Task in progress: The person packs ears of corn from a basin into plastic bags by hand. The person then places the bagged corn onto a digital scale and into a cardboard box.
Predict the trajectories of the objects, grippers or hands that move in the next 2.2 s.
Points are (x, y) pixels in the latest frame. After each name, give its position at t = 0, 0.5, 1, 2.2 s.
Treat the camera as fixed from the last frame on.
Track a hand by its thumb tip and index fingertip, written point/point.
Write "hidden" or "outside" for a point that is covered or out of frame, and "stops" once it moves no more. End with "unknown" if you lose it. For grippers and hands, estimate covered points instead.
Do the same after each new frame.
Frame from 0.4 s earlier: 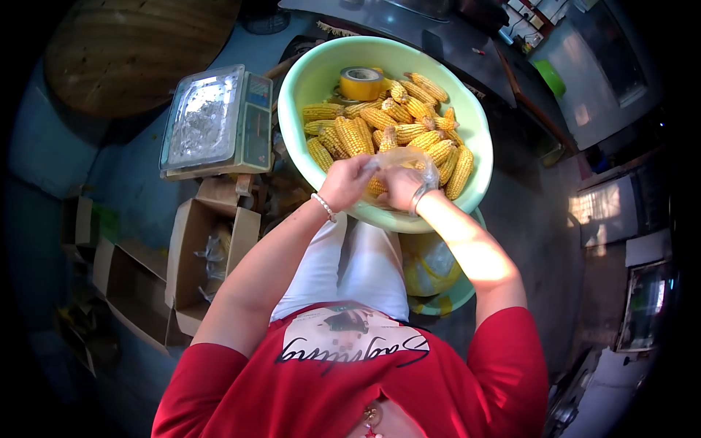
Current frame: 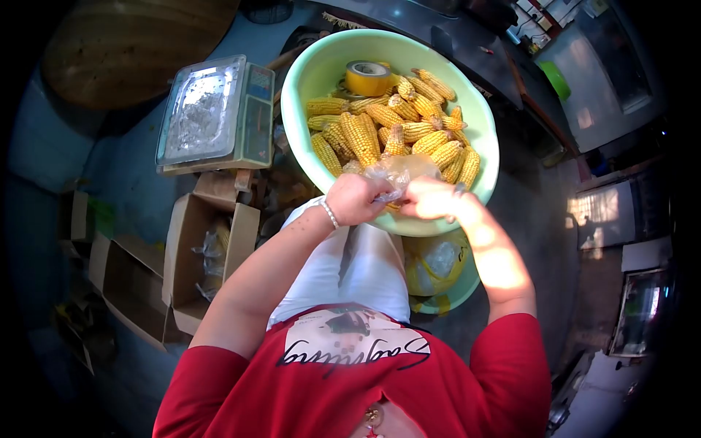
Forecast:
clear plastic bag with corn: (401, 178) (385, 190) (413, 178) (396, 177)
yellow ear of corn: (357, 138) (341, 130) (328, 123) (378, 181)
left hand: (388, 200)/(388, 193) (379, 200)/(383, 195) (380, 198)/(386, 195) (367, 147)/(379, 157)
right hand: (399, 208)/(397, 204) (341, 134)/(337, 119) (332, 128)/(335, 110) (379, 190)/(379, 165)

